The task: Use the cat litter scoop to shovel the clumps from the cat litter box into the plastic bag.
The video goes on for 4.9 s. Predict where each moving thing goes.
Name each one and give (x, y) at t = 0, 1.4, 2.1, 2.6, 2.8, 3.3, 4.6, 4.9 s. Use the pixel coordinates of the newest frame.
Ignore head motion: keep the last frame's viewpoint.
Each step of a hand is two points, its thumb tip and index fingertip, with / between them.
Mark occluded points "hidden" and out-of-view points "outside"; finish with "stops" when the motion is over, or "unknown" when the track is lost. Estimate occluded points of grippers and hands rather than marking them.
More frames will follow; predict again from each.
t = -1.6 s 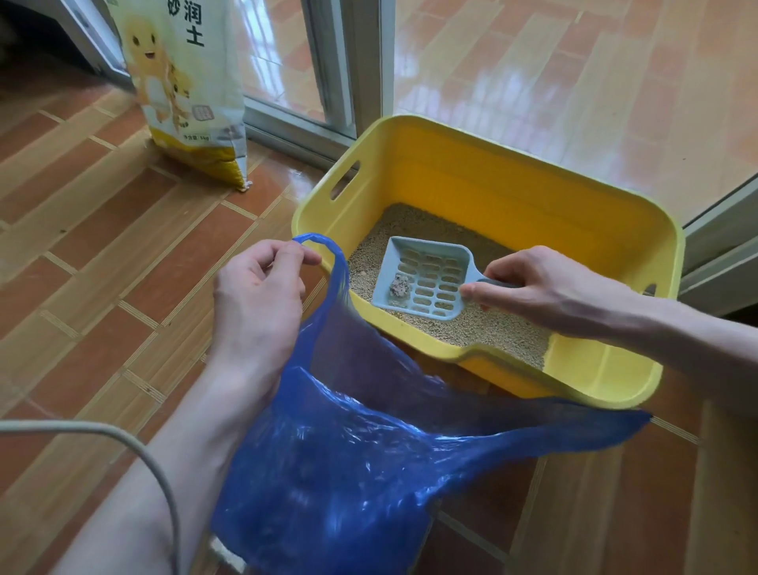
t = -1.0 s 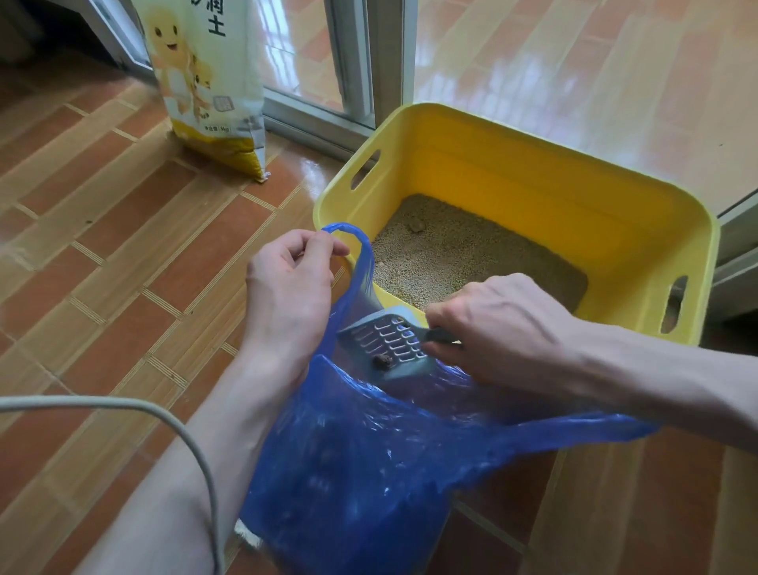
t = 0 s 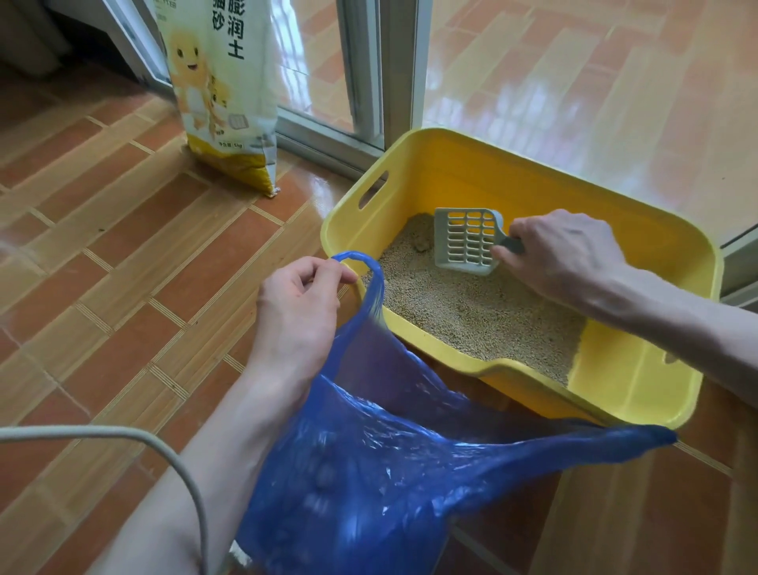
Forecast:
light blue litter scoop: (471, 239) (421, 257) (453, 258) (467, 265) (457, 283) (402, 364) (489, 301) (555, 305)
blue plastic bag: (373, 462) (366, 461) (369, 449) (372, 441) (370, 448) (365, 460) stops
gray litter clump: (422, 243) (402, 257) (445, 261) (459, 266) (443, 284) (384, 372) hidden hidden
left hand: (335, 267)/(355, 282) (331, 273)/(353, 293) (322, 271)/(346, 288) (325, 267)/(347, 282) (323, 265)/(346, 280) (318, 257)/(344, 271) (326, 259)/(354, 274) (328, 262)/(357, 275)
right hand: (496, 240)/(528, 252) (435, 267)/(440, 287) (471, 267)/(475, 290) (489, 272)/(502, 303) (489, 289)/(506, 324) (431, 365)/(486, 370) (532, 348)/(537, 323) (591, 317)/(596, 306)

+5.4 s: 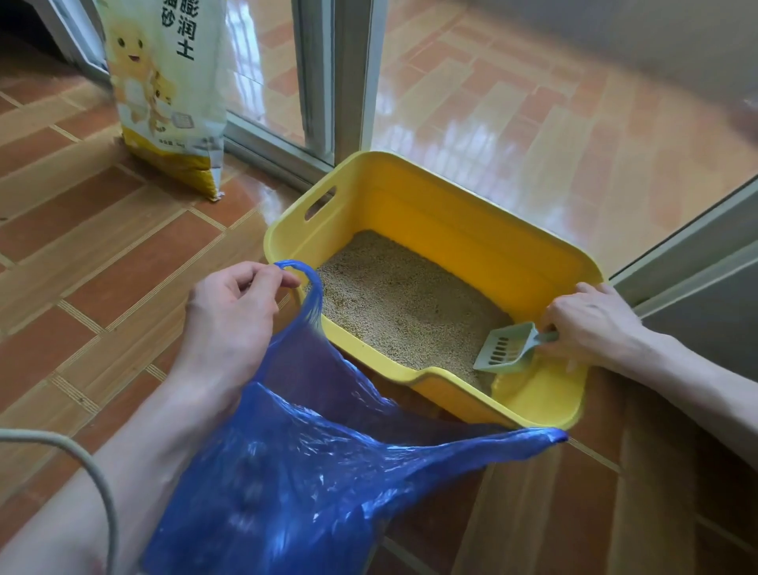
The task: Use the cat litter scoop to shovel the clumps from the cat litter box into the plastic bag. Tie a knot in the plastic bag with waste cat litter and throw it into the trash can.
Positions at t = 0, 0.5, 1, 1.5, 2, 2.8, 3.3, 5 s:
light blue litter scoop: (512, 347) (501, 360) stops
blue plastic bag: (296, 456) (289, 458) (290, 461) (283, 484) (240, 513) (225, 541) (244, 497) (216, 500)
left hand: (273, 267)/(300, 282) (272, 267)/(296, 284) (279, 262)/(295, 284) (268, 255)/(278, 274) (167, 214)/(169, 268) (172, 309)/(204, 272) (124, 271)/(147, 351) (210, 267)/(251, 354)
right hand: (525, 341)/(543, 331) (519, 323)/(527, 306) (491, 479)/(469, 409) (494, 438)/(498, 424) (488, 414)/(480, 410) (132, 227)/(163, 233) (198, 145)/(171, 133) (192, 236)/(305, 252)

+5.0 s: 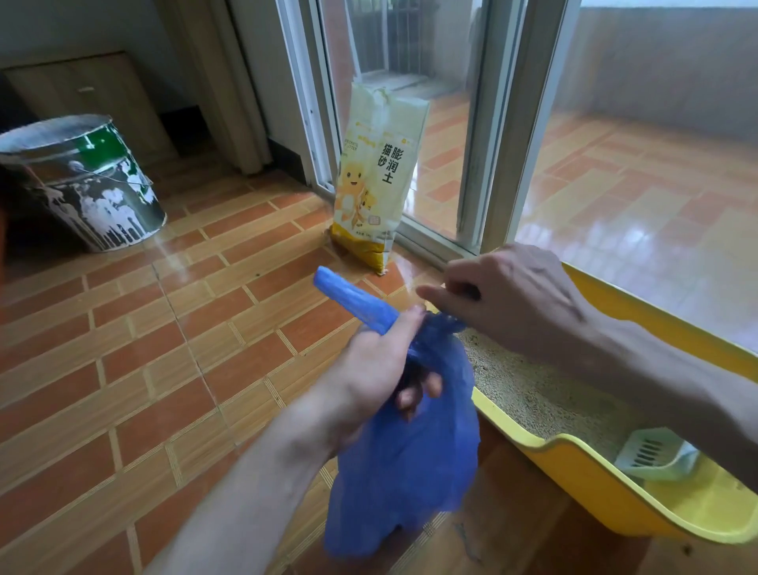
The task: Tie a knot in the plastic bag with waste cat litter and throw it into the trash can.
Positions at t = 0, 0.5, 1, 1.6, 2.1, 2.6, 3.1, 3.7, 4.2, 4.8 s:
blue plastic bag: (405, 445) (407, 447) (417, 445) (402, 426) (393, 426) (389, 412) (394, 421) (397, 439) (394, 448) (384, 440)
left hand: (425, 302)/(437, 359) (441, 366)/(438, 360) (399, 365)/(423, 344) (395, 358)/(372, 325) (374, 345)/(387, 315) (310, 303)/(312, 325) (288, 344)/(244, 371) (286, 403)/(255, 425) (279, 425)/(254, 442) (336, 314)/(353, 338)
right hand: (421, 284)/(479, 302) (457, 272)/(441, 301) (429, 327)/(408, 359) (397, 364)/(372, 342) (415, 321)/(407, 322) (466, 303)/(456, 312) (478, 311)/(485, 322) (504, 345)/(503, 350) (503, 360)/(506, 365) (450, 350)/(420, 330)

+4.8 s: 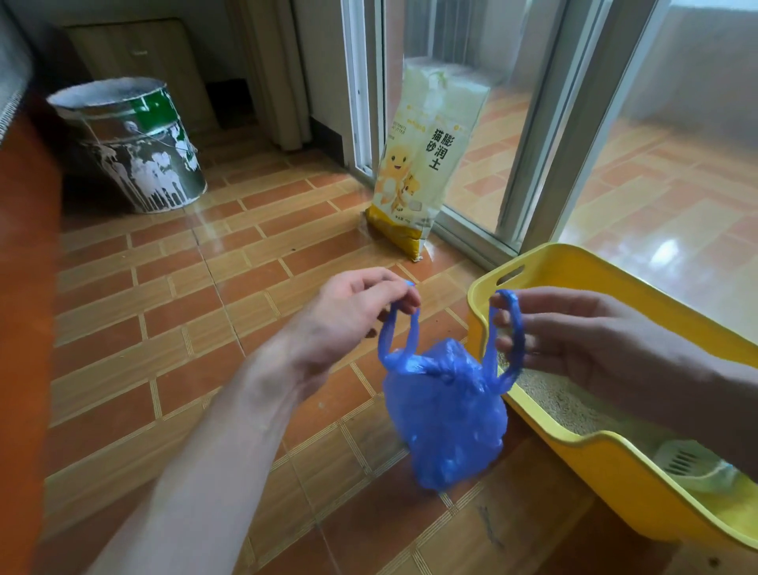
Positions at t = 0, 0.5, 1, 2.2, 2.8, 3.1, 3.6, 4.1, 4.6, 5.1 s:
blue plastic bag: (445, 409) (431, 380) (426, 336) hidden hidden hidden hidden outside outside outside
left hand: (403, 284)/(421, 309) (454, 306)/(458, 292) (428, 253)/(442, 253) unknown
right hand: (522, 329)/(487, 307) (455, 294)/(445, 276) (446, 243)/(460, 213) unknown

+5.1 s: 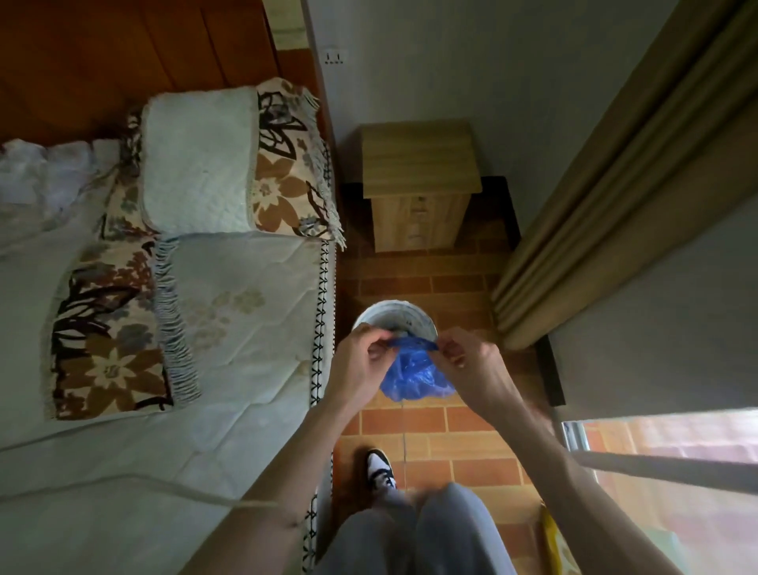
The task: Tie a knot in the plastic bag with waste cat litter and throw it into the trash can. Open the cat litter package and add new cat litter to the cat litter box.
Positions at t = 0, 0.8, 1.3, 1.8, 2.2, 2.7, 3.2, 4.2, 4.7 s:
blue plastic bag: (412, 371) (390, 344) (395, 363) (394, 356) (394, 356) (394, 356) (394, 356) hidden hidden
white and yellow cat litter package: (566, 548) (566, 548) (566, 548) (566, 548) (566, 548) (566, 548) (566, 548) (566, 548) (588, 564)
left hand: (395, 350)/(395, 340) (380, 340)/(379, 338) (385, 356)/(384, 352) (375, 343)/(367, 331) (408, 329)/(397, 303) (577, 440)/(566, 387) outside outside outside/(681, 574)
right hand: (435, 356)/(437, 350) (399, 340)/(403, 338) (410, 364)/(407, 359) (417, 353)/(419, 337) (449, 364)/(466, 336) (626, 488)/(677, 463) outside outside outside

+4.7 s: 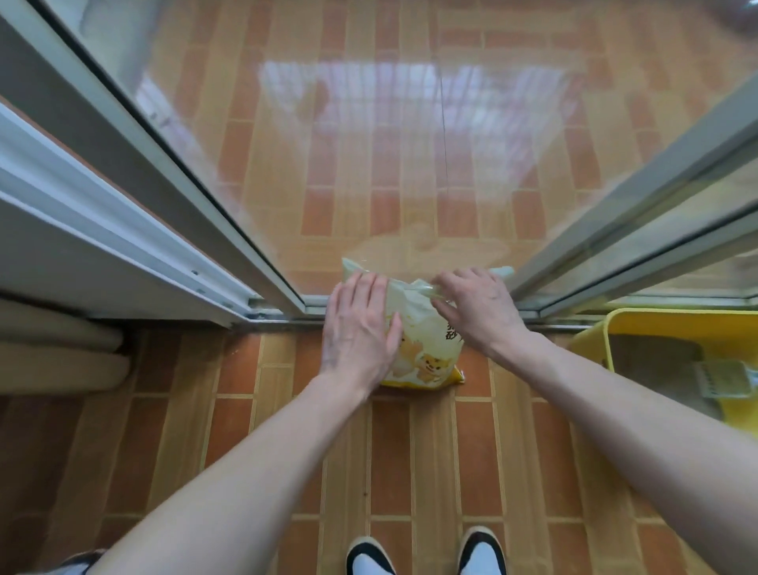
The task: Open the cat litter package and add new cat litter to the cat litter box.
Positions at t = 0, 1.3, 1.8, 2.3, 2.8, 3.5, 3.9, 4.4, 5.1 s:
white and yellow cat litter package: (417, 330) (536, 471) (600, 512) (589, 509) (623, 508) (628, 520) (651, 518) (679, 536) (640, 471)
left hand: (395, 311)/(379, 276) (601, 530)/(593, 543) outside outside outside outside outside outside outside
right hand: (433, 300)/(438, 283) (729, 555)/(727, 546) outside outside (750, 561)/outside outside outside outside outside

